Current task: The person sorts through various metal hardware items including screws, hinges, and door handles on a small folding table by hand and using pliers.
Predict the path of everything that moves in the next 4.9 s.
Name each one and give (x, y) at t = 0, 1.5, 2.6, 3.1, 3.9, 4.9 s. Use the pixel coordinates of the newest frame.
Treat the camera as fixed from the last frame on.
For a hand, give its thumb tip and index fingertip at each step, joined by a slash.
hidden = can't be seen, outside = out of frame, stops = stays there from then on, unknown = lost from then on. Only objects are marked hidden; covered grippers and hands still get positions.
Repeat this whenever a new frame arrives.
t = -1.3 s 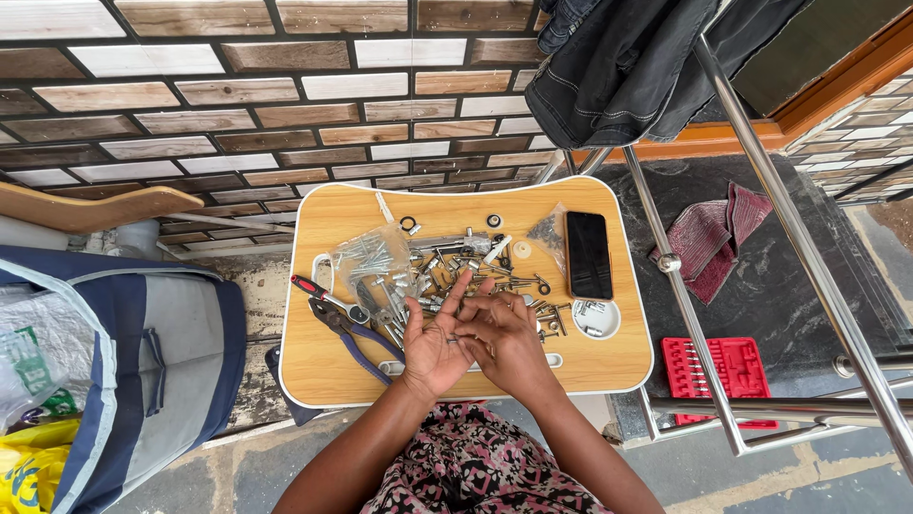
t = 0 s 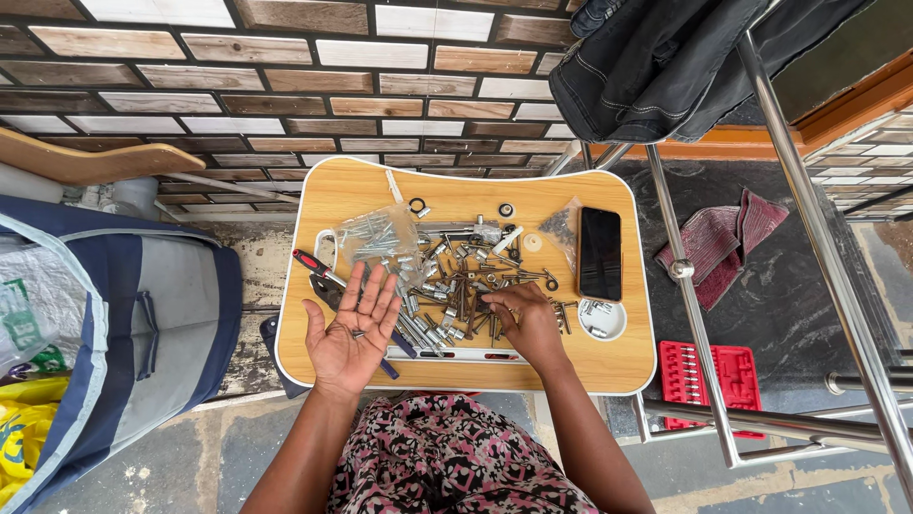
handful of small dark screws: (357, 334) (420, 319) (415, 307) (420, 305) (406, 295) (416, 302)
left hand: (301, 297)/(364, 266) (381, 275)/(436, 255) (368, 265)/(428, 243) (377, 260)/(436, 242) (362, 251)/(421, 230) (374, 259)/(431, 239)
right hand: (494, 306)/(487, 296) (491, 281)/(493, 275) (495, 286)/(491, 282) (489, 288)/(491, 282) (486, 280)/(483, 274) (473, 275)/(469, 270)

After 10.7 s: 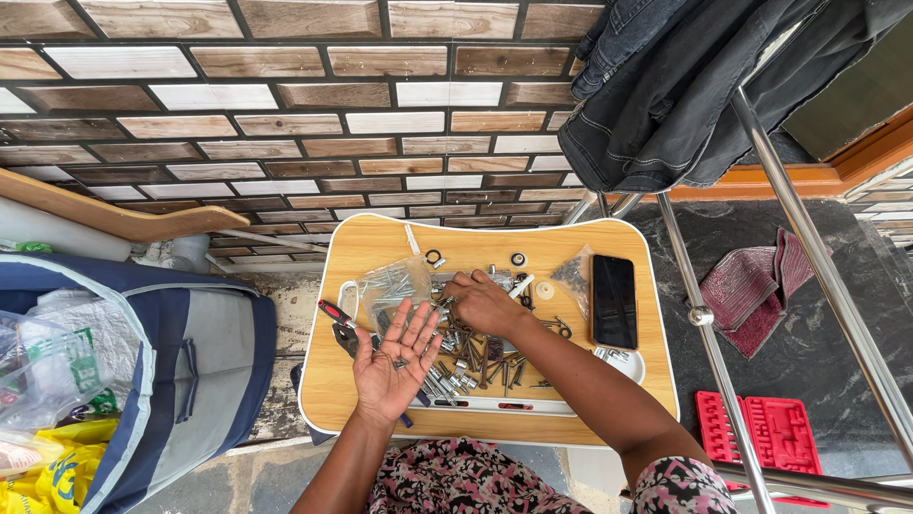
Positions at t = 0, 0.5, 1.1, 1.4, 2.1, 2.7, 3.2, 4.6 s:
handful of small dark screws: (399, 363) (399, 364) (397, 361) (397, 358) (400, 361) (397, 376) (449, 362) hidden
left hand: (355, 325)/(411, 300) (355, 324)/(412, 301) (354, 320)/(410, 298) (353, 318)/(410, 295) (370, 319)/(411, 303) (373, 335)/(404, 326) (442, 318)/(461, 322) (562, 303)/(572, 302)
right hand: (464, 318)/(463, 319) (460, 319)/(458, 320) (462, 325)/(461, 325) (458, 321)/(455, 313) (485, 343)/(475, 331) (474, 367)/(465, 357) (625, 353)/(632, 336) (619, 330)/(662, 291)

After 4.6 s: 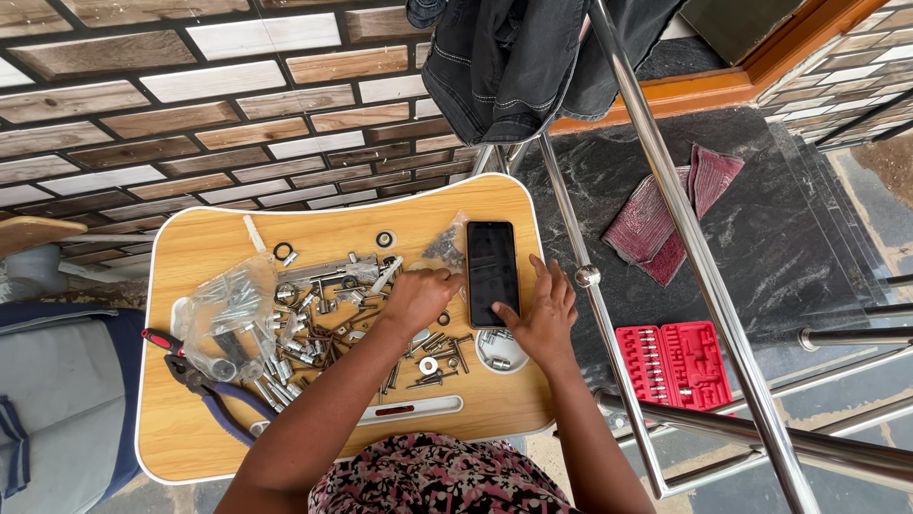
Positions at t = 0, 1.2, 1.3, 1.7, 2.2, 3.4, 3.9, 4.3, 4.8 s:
small clear plastic bag of dark screws: (447, 248) (404, 263) (406, 272) (352, 388) (281, 409) (194, 455) (191, 487) (189, 487) (198, 483)
black smartphone: (492, 273) (466, 280) (465, 282) (452, 281) stops
left hand: (438, 287)/(450, 283) (375, 249)/(381, 239) (371, 262)/(377, 253) (316, 402)/(322, 390) (258, 432)/(261, 420) (161, 463)/(145, 473) (32, 503)/(70, 461) outside/(49, 452) (157, 493)/(138, 486)
right hand: (494, 309)/(534, 258) (441, 318)/(475, 264) (439, 318)/(475, 264) (389, 357)/(383, 352) (287, 383)/(276, 378) (196, 459)/(181, 456) (180, 480)/(152, 462) (177, 488)/(145, 470) (194, 484)/(161, 462)

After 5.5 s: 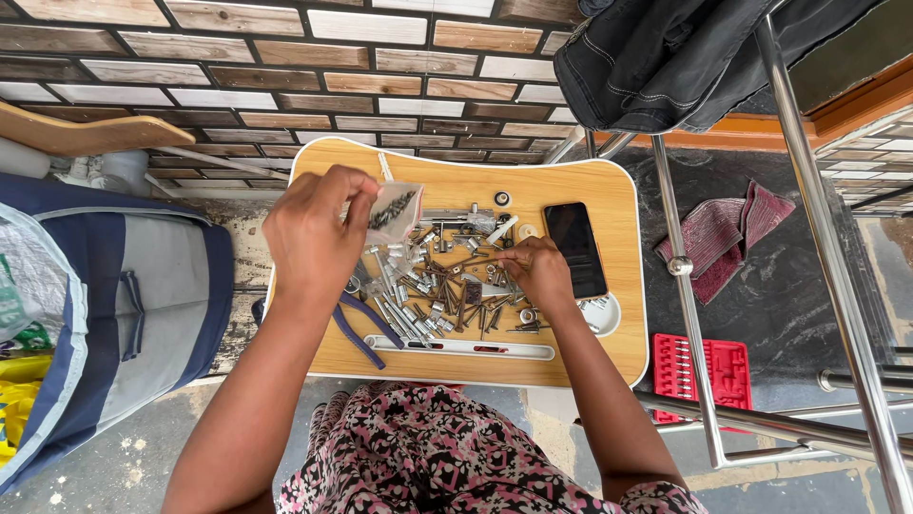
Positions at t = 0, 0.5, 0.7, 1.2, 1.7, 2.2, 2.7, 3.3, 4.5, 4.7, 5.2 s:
small clear plastic bag of dark screws: (391, 213) (440, 230) (440, 227) (423, 223) stops
few small silver screws: hidden hidden hidden hidden hidden hidden hidden hidden (361, 346) (366, 345) (393, 332)
left hand: (366, 187)/(364, 189) (430, 224)/(427, 222) (429, 236)/(427, 228) (387, 284)/(388, 273) (421, 350)/(431, 352) (425, 347)/(428, 345) (435, 333)/(436, 329) (386, 318)/(395, 312) (366, 317)/(378, 292) (382, 325)/(386, 279) (387, 298)/(420, 281)
right hand: (500, 264)/(500, 255) (483, 270)/(479, 263) (474, 268)/(478, 262) (485, 268)/(488, 265) (432, 350)/(432, 338) (559, 323)/(559, 310) (545, 323)/(546, 310) (480, 322)/(477, 307) (479, 303)/(471, 280) (476, 302)/(474, 279) (502, 299)/(507, 290)

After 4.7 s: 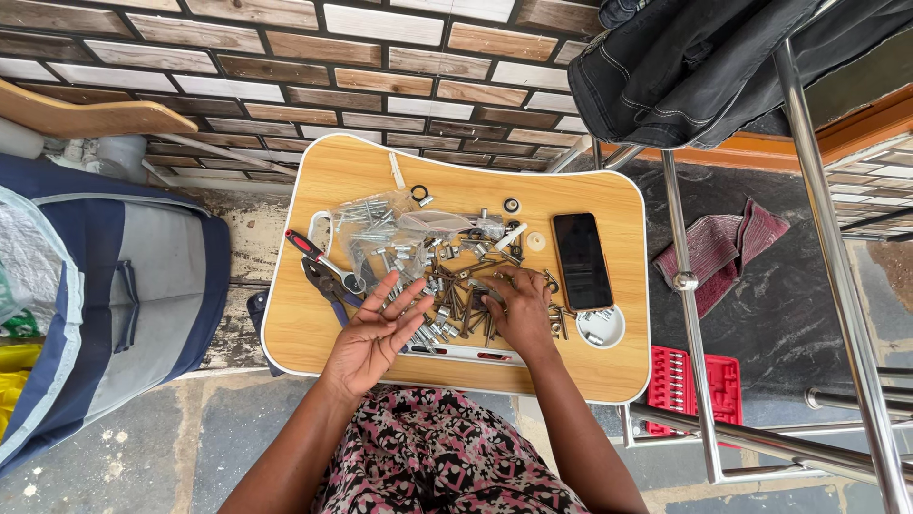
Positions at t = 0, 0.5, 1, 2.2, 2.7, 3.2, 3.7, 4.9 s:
few small silver screws: (377, 340) (404, 327) (422, 321) (426, 313) (452, 296) (377, 326) (373, 326) (405, 321)
left hand: (394, 320)/(399, 275) (399, 294)/(432, 279) (417, 281)/(448, 269) (425, 280)/(452, 270) (438, 257)/(476, 249) (363, 293)/(388, 274) (358, 293)/(385, 276) (387, 282)/(424, 266)
right hand: (485, 302)/(485, 279) (511, 300)/(516, 291) (516, 249)/(506, 240) (492, 260)/(480, 257) (477, 299)/(463, 286) (467, 256)/(462, 251) (451, 258)/(449, 256) (415, 324)/(418, 318)

